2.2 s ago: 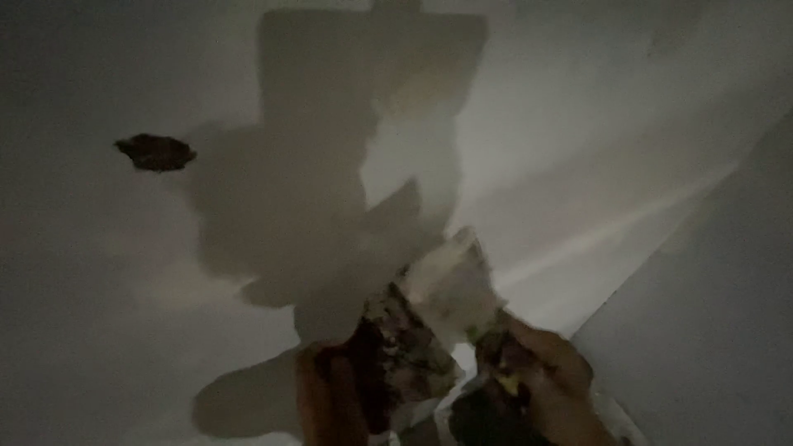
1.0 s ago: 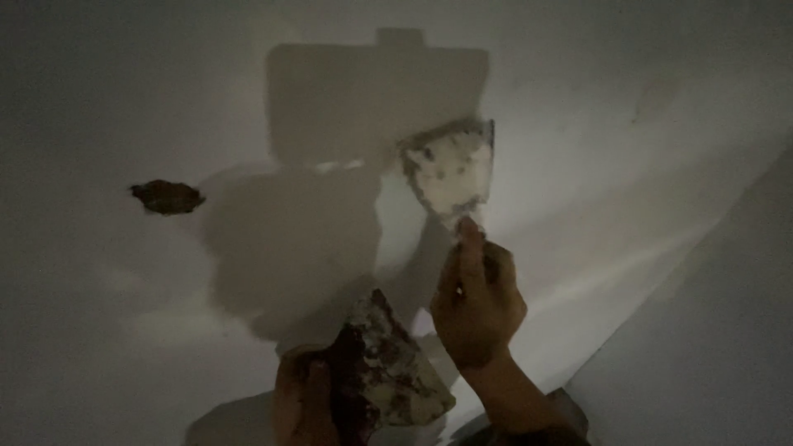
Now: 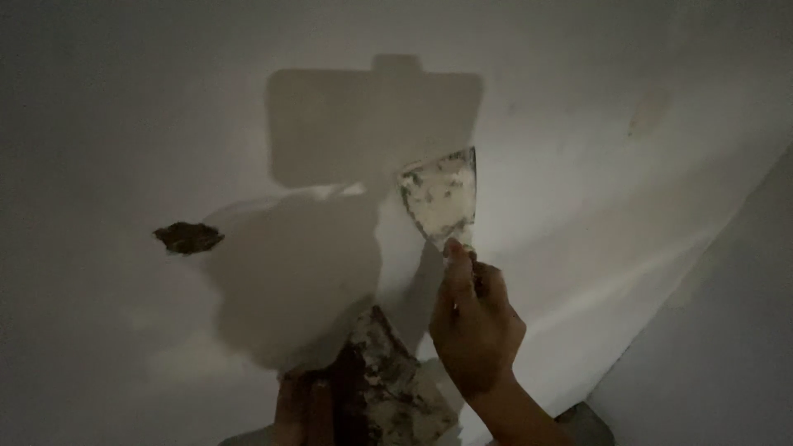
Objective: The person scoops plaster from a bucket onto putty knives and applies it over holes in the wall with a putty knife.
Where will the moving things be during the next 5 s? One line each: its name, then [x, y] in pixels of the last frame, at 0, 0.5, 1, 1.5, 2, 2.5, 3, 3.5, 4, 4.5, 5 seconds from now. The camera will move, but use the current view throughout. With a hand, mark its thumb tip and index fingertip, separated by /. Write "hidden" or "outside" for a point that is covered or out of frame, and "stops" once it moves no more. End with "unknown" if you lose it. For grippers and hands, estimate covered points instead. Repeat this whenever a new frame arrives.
narrow putty knife with black handle: [445, 208] [456, 218] [458, 229] [467, 225] [454, 220] [431, 323] [438, 356] [465, 360] [473, 399] [451, 411] [454, 411]
wide scraper with dark red grip: [375, 384] [370, 381] [364, 378] [364, 373] [368, 379] [383, 410] [379, 427] [368, 443] outside outside [382, 444]
left hand: [313, 365]/[321, 354] [314, 358]/[323, 347] [309, 358]/[318, 346] [310, 358]/[320, 347] [313, 367]/[323, 357] [323, 383]/[334, 369] [326, 385]/[337, 380] [317, 406]/[332, 404] [327, 427]/[337, 430] [338, 424]/[352, 422] [321, 417]/[339, 418]
right hand: [453, 277]/[460, 246] [465, 286]/[465, 250] [464, 302]/[468, 264] [488, 310]/[484, 264] [491, 311]/[475, 251] [475, 388]/[465, 366] [480, 392]/[466, 353] [503, 395]/[485, 358] outside/[474, 431] outside/[473, 407] [486, 441]/[473, 405]

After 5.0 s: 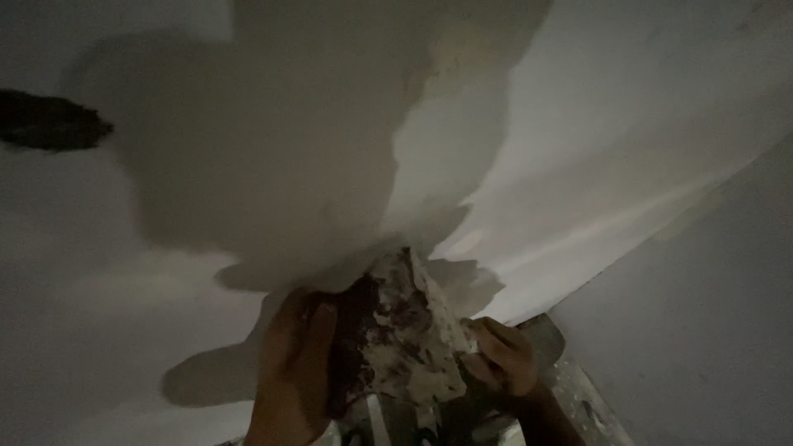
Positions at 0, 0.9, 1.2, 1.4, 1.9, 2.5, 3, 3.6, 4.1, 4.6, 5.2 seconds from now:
narrow putty knife with black handle: [451, 320] [466, 316] [460, 320] [528, 302] [501, 357] [451, 340] [450, 316] [588, 256] [581, 171] [602, 172] [574, 158]
wide scraper with dark red grip: [384, 341] [403, 343] [392, 326] [399, 316] [385, 298] [393, 292] [396, 310] hidden hidden hidden hidden
left hand: [327, 302]/[343, 305] [349, 292]/[361, 299] [334, 284]/[350, 285] [336, 284]/[349, 275] [334, 299]/[326, 283] [352, 309]/[338, 291] [371, 317]/[359, 297] unknown
right hand: [474, 352]/[472, 319] [499, 342]/[486, 321] [494, 364]/[491, 334] [528, 359]/[522, 334] [546, 435]/[538, 398] [496, 420]/[497, 367] [488, 388]/[489, 344] [588, 349]/[610, 304] [560, 254]/[603, 220] [578, 258]/[614, 227] [538, 259]/[574, 220]

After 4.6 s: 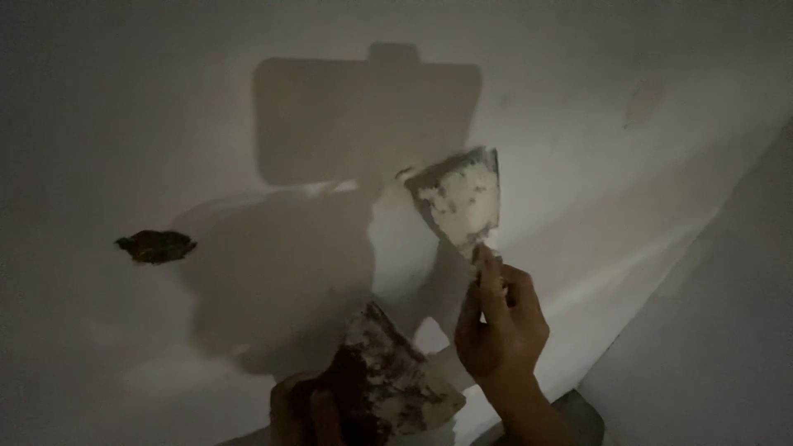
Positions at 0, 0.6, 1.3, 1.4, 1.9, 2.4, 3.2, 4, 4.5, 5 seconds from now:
narrow putty knife with black handle: [463, 211] [444, 207] [467, 222] [442, 216] [458, 219] [464, 212] [454, 188] [414, 308] [426, 315] [433, 354]
wide scraper with dark red grip: hidden hidden hidden hidden hidden hidden hidden [362, 368] [354, 384] [371, 391]
right hand: [479, 277]/[483, 245] [455, 288]/[460, 249] [460, 308]/[479, 260] [445, 304]/[457, 263] [459, 311]/[470, 265] [461, 297]/[474, 256] [456, 281]/[466, 239] [463, 361]/[448, 331] [480, 362]/[462, 331] [466, 383]/[462, 382]

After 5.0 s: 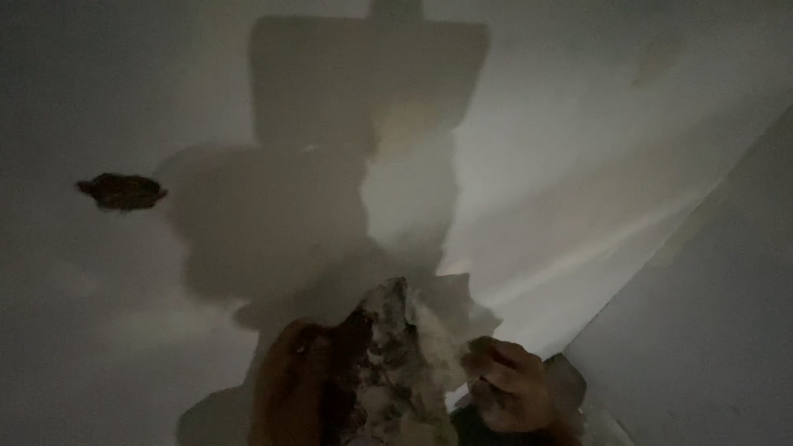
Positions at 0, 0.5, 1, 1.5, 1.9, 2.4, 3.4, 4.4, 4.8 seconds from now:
narrow putty knife with black handle: [441, 343] [425, 360] [465, 349] [414, 384] [483, 332] [447, 345] [452, 338] [511, 323] [448, 407]
wide scraper with dark red grip: [374, 374] [359, 373] [338, 345] [343, 351] [372, 363] [375, 372] [386, 378] [368, 364] [360, 354]
left hand: [322, 341]/[331, 349] [298, 345]/[315, 334] [288, 351]/[291, 346] [307, 378]/[307, 372] [307, 361]/[304, 350] [312, 358]/[313, 349] [326, 362]/[332, 359] [308, 366]/[307, 355] [318, 367]/[305, 364]
right hand: [472, 375]/[469, 374] [474, 394]/[456, 368] [536, 396]/[518, 370] [500, 442]/[489, 414] [526, 374]/[533, 340] [484, 381]/[481, 349] [483, 380]/[483, 349] [539, 397]/[523, 398] outside/[523, 428]

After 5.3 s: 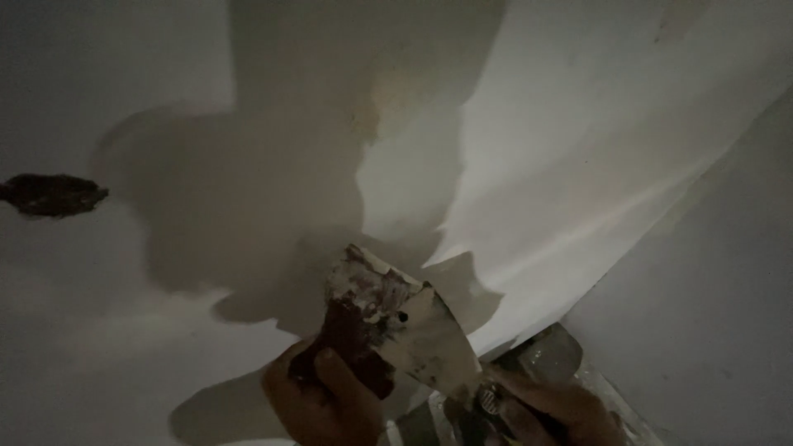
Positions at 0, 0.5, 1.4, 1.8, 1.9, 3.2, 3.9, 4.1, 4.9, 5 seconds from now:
narrow putty knife with black handle: [436, 347] [422, 330] [455, 115] [439, 100] [441, 102] [449, 127] [445, 134] [447, 151] [436, 142] [439, 134]
wide scraper with dark red grip: [359, 322] [361, 327] [348, 308] [349, 313] [349, 312] [358, 314] [356, 304] [348, 310] [337, 307] [334, 307]
left hand: [321, 348]/[307, 341] [341, 333]/[362, 373] [296, 298]/[313, 318] [294, 301]/[313, 316] [295, 301]/[313, 316] [293, 302]/[308, 307] [289, 295]/[300, 296] [289, 295]/[300, 294] [284, 300]/[293, 294] [285, 302]/[294, 293]
right hand: [508, 408]/[486, 374] [499, 377]/[480, 353] [470, 197]/[483, 162] [465, 184]/[467, 148] [471, 193]/[471, 157] [461, 221]/[466, 180] [456, 226]/[466, 195] [458, 232]/[462, 198] [450, 215]/[453, 182] [450, 218]/[459, 189]

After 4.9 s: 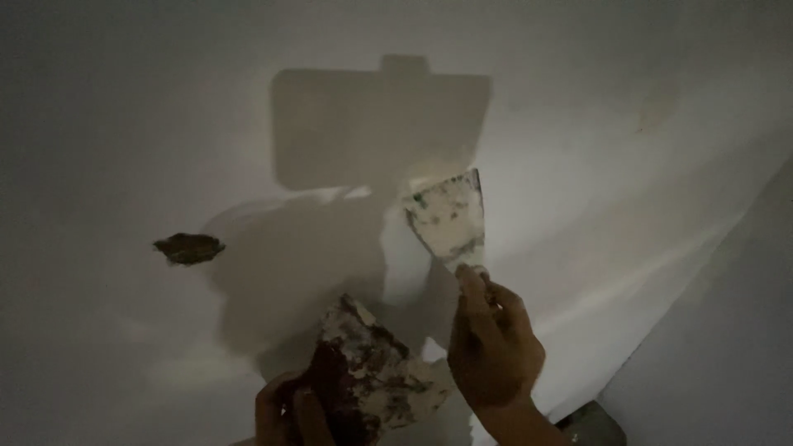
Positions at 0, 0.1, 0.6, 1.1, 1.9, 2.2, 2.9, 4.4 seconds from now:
narrow putty knife with black handle: [452, 229] [455, 223] [460, 270] [433, 338] [458, 363] [445, 370] [489, 374] [418, 384]
wide scraper with dark red grip: [361, 372] [358, 371] [368, 377] [378, 381] [380, 393] [381, 391] [361, 377] [363, 385]
left hand: [313, 364]/[320, 358] [313, 366]/[321, 357] [316, 374]/[320, 362] [310, 381]/[317, 367] [319, 381]/[323, 363] [315, 380]/[322, 372] [310, 399]/[303, 385] [337, 411]/[327, 408]
right hand: [465, 292]/[467, 266] [465, 295]/[472, 271] [484, 343]/[495, 309] [470, 387]/[466, 360] [491, 395]/[487, 363] [480, 405]/[479, 388] [558, 417]/[538, 398] [492, 422]/[472, 391]

